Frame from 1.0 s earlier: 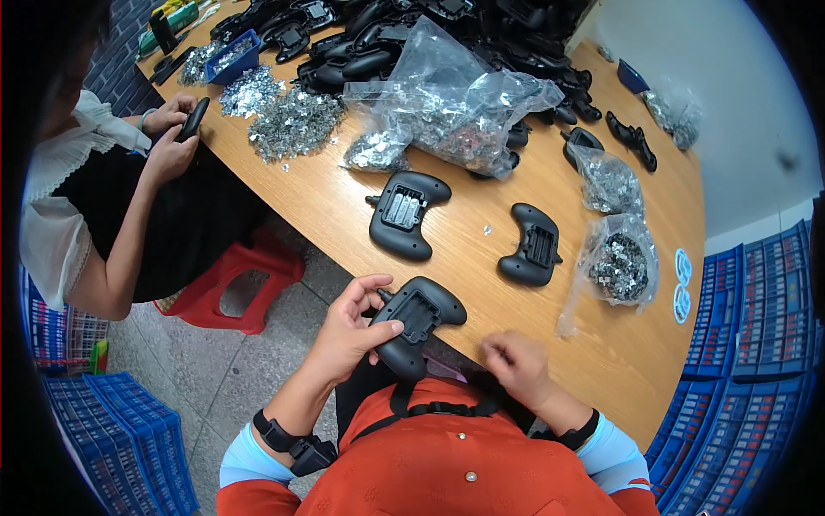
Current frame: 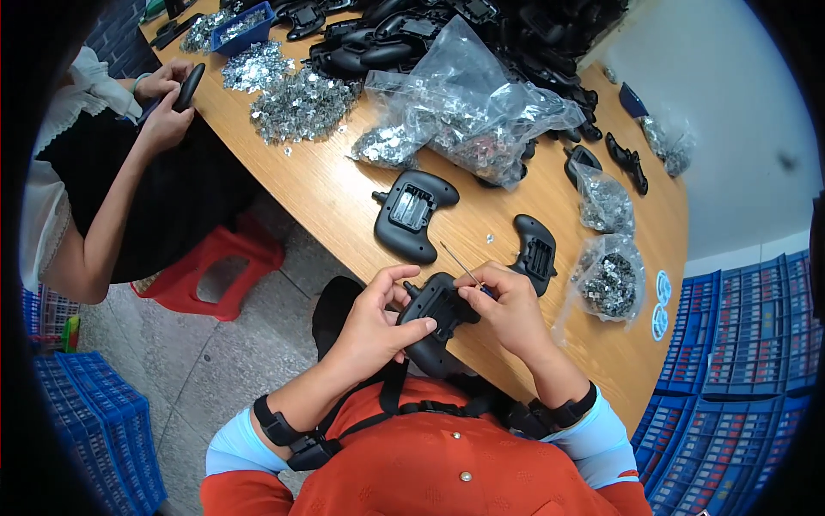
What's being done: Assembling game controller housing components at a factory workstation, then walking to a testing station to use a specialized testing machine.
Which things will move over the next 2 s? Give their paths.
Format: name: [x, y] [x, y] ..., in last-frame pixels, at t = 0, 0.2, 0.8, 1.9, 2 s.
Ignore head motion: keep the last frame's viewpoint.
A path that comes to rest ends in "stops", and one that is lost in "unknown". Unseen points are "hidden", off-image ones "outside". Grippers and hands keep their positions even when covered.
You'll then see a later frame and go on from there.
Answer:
small blue-handled screwdriver: [476, 281] [474, 284] [452, 293] stops

